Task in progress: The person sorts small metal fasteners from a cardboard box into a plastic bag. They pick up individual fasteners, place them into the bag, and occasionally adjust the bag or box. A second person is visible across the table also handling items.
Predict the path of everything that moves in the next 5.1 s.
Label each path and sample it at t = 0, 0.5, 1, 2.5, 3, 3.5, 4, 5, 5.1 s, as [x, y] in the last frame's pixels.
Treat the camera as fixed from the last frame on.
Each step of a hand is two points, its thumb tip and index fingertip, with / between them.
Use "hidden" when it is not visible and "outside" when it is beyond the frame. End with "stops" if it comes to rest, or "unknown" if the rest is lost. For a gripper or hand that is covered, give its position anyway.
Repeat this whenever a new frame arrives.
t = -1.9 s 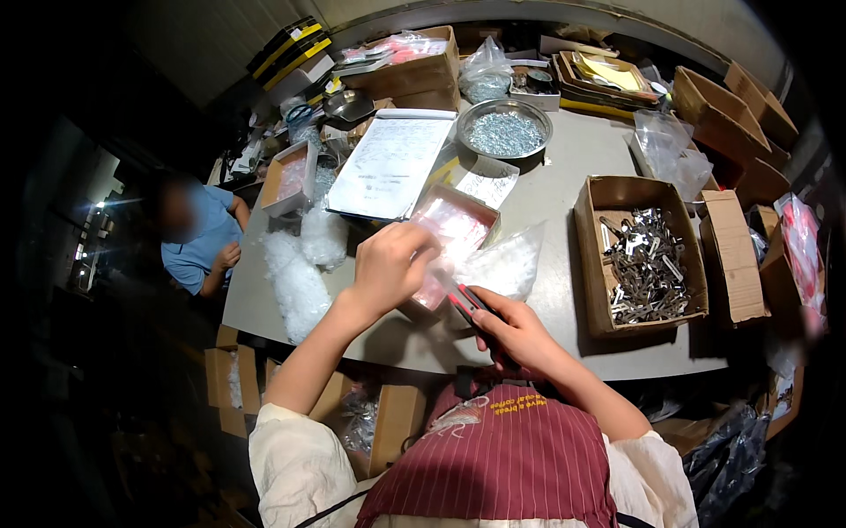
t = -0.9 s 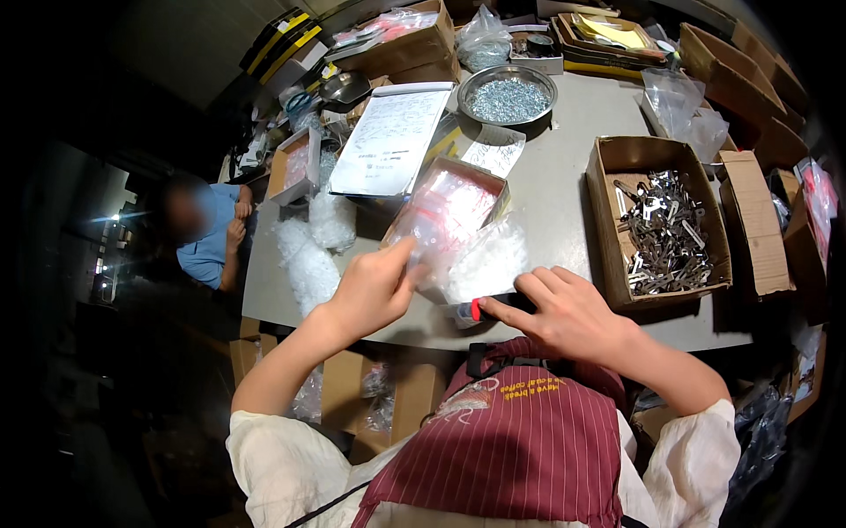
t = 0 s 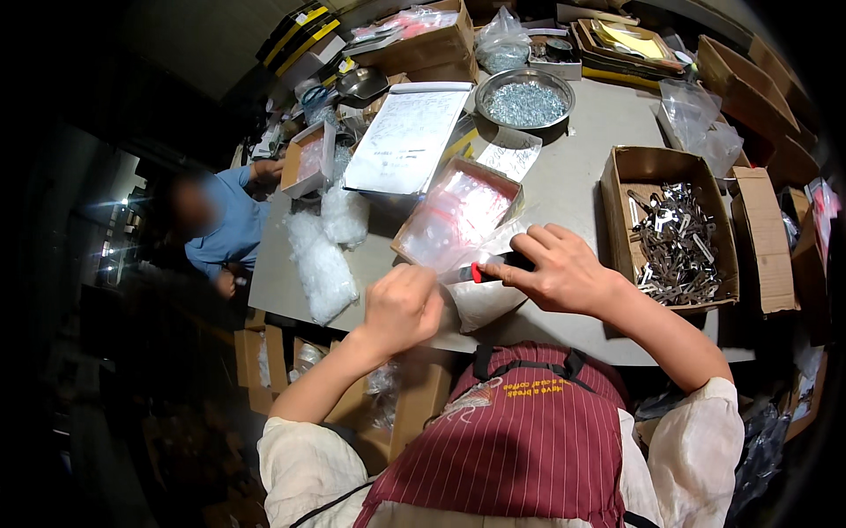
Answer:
red and black utility knife: [500, 268] [493, 281] [479, 275] [539, 213] [608, 226] [571, 285] [558, 289] [533, 295] [535, 317]
clear plastic bag of white pieces: [485, 289] [480, 297] [477, 301] [502, 282] [508, 279] stops
left hand: [431, 288]/[426, 289] [426, 286]/[416, 290] [428, 293]/[423, 295] [483, 265]/[480, 264] [521, 243]/[512, 225] [539, 217]/[529, 209] [536, 216]/[534, 211] [528, 213]/[531, 205] [526, 206]/[526, 200]
right hand: [524, 277]/[486, 266] [511, 289]/[487, 278] [492, 284]/[469, 275] [543, 230]/[548, 225] [606, 235]/[600, 228] [579, 262]/[563, 244] [567, 259]/[549, 242] [537, 273]/[521, 259] [540, 292]/[521, 274]

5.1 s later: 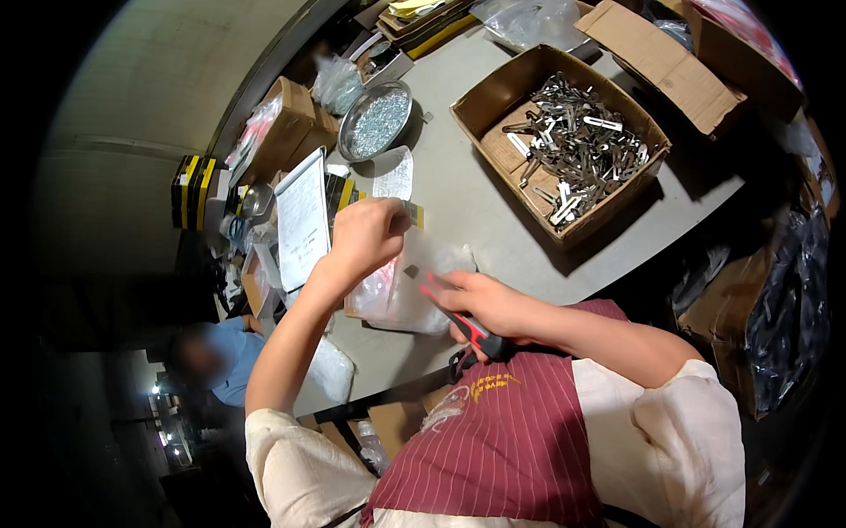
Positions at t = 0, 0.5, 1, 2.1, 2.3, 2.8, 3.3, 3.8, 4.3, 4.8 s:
red and black utility knife: [457, 313] [460, 286] [432, 260] [419, 270] [420, 270] [425, 243] [444, 143] [431, 200] [422, 212] [405, 218]
left hand: [399, 224]/[397, 220] [389, 308]/[375, 297] [388, 308]/[379, 298] [390, 303]/[386, 304] [387, 304]/[385, 304] [390, 306]/[387, 304] [391, 311]/[387, 309] [396, 261]/[377, 251] [385, 246]/[384, 248] [386, 245]/[385, 240]
right hand: [440, 292]/[427, 283] [486, 296]/[448, 277] [452, 265]/[419, 258] [439, 273]/[406, 267] [442, 268]/[407, 266] [439, 244]/[413, 240] [455, 149]/[436, 140] [418, 230]/[443, 219] [427, 231]/[422, 219] [408, 238]/[394, 213]

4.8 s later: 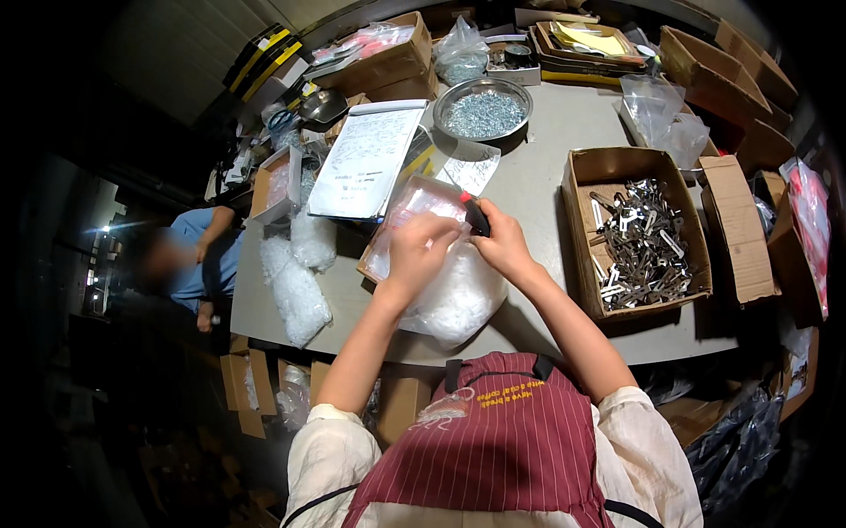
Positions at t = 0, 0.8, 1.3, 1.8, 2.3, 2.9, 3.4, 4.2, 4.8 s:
red and black utility knife: [476, 215] [516, 215] [496, 286] [498, 303] [505, 240] [486, 226] [495, 224] [497, 288] [494, 304]
left hand: [452, 231]/[453, 225] [444, 231]/[450, 225] [461, 219]/[470, 209] [473, 212]/[482, 202] [468, 244]/[466, 232] [463, 243]/[465, 240] [453, 232]/[454, 234] [467, 229]/[472, 220] [468, 230]/[473, 221]
right hand: [469, 234]/[468, 205] [498, 226]/[511, 223] [482, 257]/[479, 273] [484, 270]/[477, 284] [491, 254]/[497, 220] [480, 236]/[472, 216] [477, 226]/[481, 212] [475, 257]/[475, 274] [472, 270]/[472, 288]

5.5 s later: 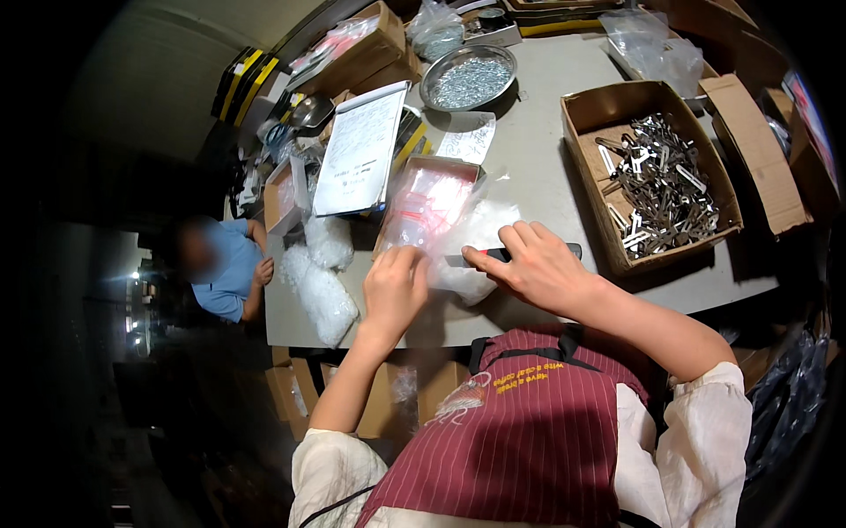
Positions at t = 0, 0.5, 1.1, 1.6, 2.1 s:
red and black utility knife: [505, 256] [493, 243] [493, 230] [535, 176] [529, 163]
left hand: [425, 263]/[421, 256] [433, 256]/[429, 253] [435, 254]/[433, 249] [439, 263]/[436, 257] [448, 204]/[448, 203]
right hand: [501, 267]/[471, 249] [486, 259]/[465, 231] [486, 246]/[468, 222] [532, 185]/[520, 160] [506, 186]/[518, 157]

